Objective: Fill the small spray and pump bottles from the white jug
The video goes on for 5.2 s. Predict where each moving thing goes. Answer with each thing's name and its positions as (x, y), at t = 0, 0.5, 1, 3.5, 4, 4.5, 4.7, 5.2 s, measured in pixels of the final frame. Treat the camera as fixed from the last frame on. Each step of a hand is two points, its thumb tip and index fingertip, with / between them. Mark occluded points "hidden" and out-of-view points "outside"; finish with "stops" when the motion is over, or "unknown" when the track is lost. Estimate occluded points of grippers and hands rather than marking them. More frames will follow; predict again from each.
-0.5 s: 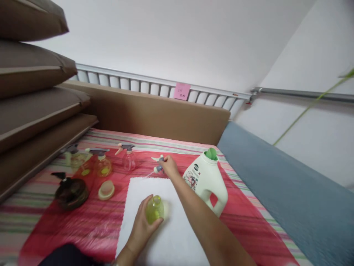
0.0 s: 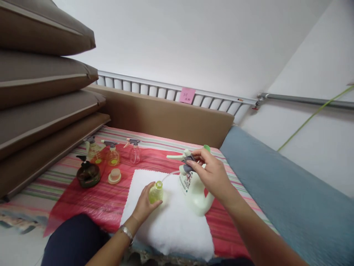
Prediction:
grey trigger spray head: (186, 161) (161, 176) (160, 173) (159, 179) stops
right hand: (189, 160)/(189, 159) (161, 176)/(161, 174) (159, 174)/(159, 173) (153, 190)/(154, 179) (161, 187)/(159, 179) (170, 181)/(166, 177) (162, 183)/(159, 180) (157, 186)/(157, 174)

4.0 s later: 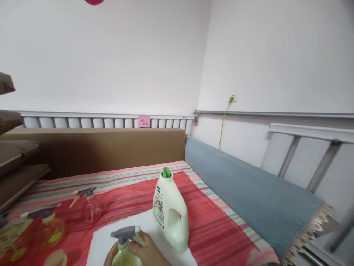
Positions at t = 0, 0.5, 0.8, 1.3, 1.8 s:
right hand: (126, 248)/(125, 235) (138, 230)/(134, 226) (127, 241)/(122, 238) (121, 250)/(120, 230) (117, 257)/(119, 241)

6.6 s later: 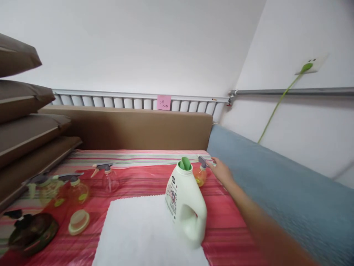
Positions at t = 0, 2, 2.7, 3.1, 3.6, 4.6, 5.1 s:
dark green round bottle: (33, 233) outside outside (132, 258) (130, 264) hidden hidden
black pump head with tube: (19, 219) (105, 263) (131, 243) (133, 246) (130, 250) (135, 246) (134, 246)
right hand: (206, 161)/(210, 158) outside outside/(130, 243) (125, 263)/(131, 251) (132, 259)/(132, 250) (132, 252)/(132, 238) unknown

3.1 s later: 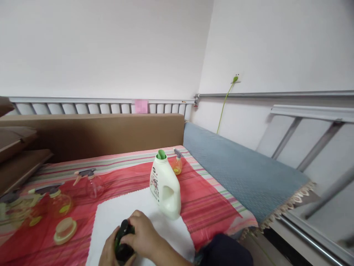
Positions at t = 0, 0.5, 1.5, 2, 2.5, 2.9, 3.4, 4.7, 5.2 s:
black pump head with tube: (124, 228) (123, 230) (126, 228) (126, 228) (125, 227) (123, 229) (124, 229) (132, 192) (131, 187)
right hand: (119, 244)/(123, 234) (125, 239)/(124, 232) (125, 236)/(123, 225) unknown

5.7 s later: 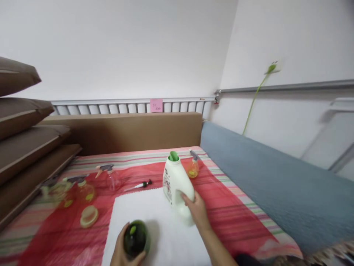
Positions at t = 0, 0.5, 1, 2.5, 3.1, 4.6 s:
white detergent jug: (178, 188) (185, 190) (214, 220) (191, 206) (189, 203) (186, 200)
dark green round bottle: (141, 231) (139, 225) (140, 228) (143, 223) stops
right hand: (183, 194)/(185, 193) (192, 194)/(195, 193) (222, 230)/(223, 216) (190, 200)/(185, 189) (187, 198)/(181, 187) (181, 197)/(177, 187)

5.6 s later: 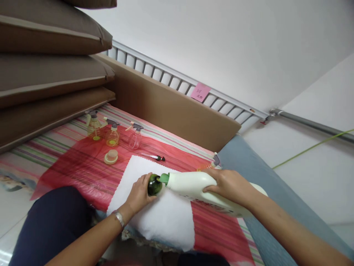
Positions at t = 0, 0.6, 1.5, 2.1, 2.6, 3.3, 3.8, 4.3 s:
white detergent jug: (206, 191) (206, 190) (206, 190) (206, 190) (206, 190) (203, 197) (202, 198) (195, 174)
right hand: (205, 186)/(204, 178) (205, 186)/(204, 178) (205, 186)/(205, 178) (205, 186)/(204, 178) (205, 187)/(205, 179) (203, 192)/(201, 181) (206, 192)/(203, 183) (209, 174)/(209, 177)

